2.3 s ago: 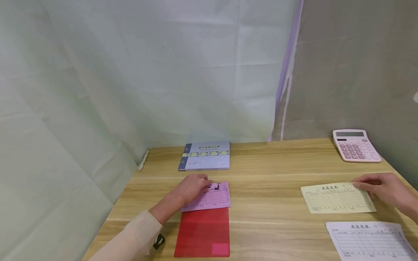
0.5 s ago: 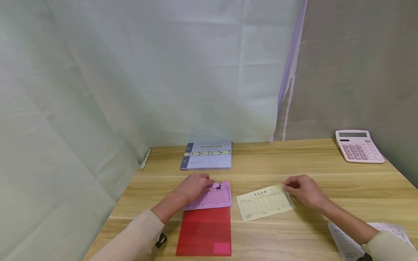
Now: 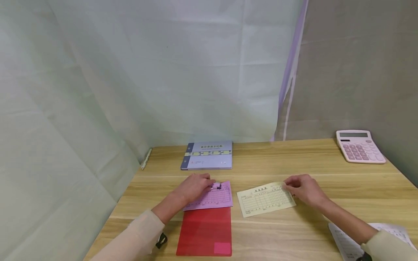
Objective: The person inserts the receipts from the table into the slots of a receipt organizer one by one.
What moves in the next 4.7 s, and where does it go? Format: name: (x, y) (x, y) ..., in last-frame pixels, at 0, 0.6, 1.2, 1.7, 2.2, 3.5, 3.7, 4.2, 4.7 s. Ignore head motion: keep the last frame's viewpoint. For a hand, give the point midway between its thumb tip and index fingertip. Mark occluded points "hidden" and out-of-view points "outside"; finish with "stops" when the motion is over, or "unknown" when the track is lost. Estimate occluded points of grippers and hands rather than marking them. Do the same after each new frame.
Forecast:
yellow receipt: (266, 199) (254, 189) (225, 204) (221, 205) (217, 205) (211, 206) (210, 206) (210, 204) (210, 199)
right hand: (277, 187) (267, 176) (235, 188) (229, 188) (224, 187) stops

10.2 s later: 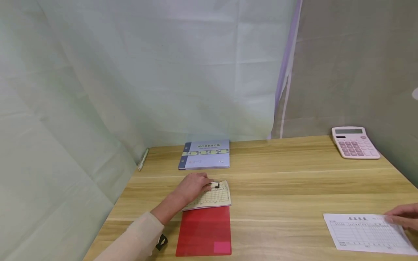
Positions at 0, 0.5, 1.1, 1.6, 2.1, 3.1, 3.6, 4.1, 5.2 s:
white receipt: hidden hidden (327, 196) (281, 198) (274, 200) (272, 196) (260, 196) (248, 187) (217, 201)

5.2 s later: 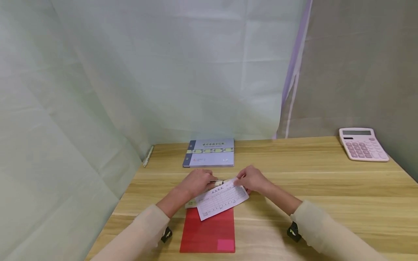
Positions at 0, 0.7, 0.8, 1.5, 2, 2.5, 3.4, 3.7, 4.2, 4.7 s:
white receipt: (221, 199) (214, 202) (214, 201) (213, 202) (212, 199) (211, 196) stops

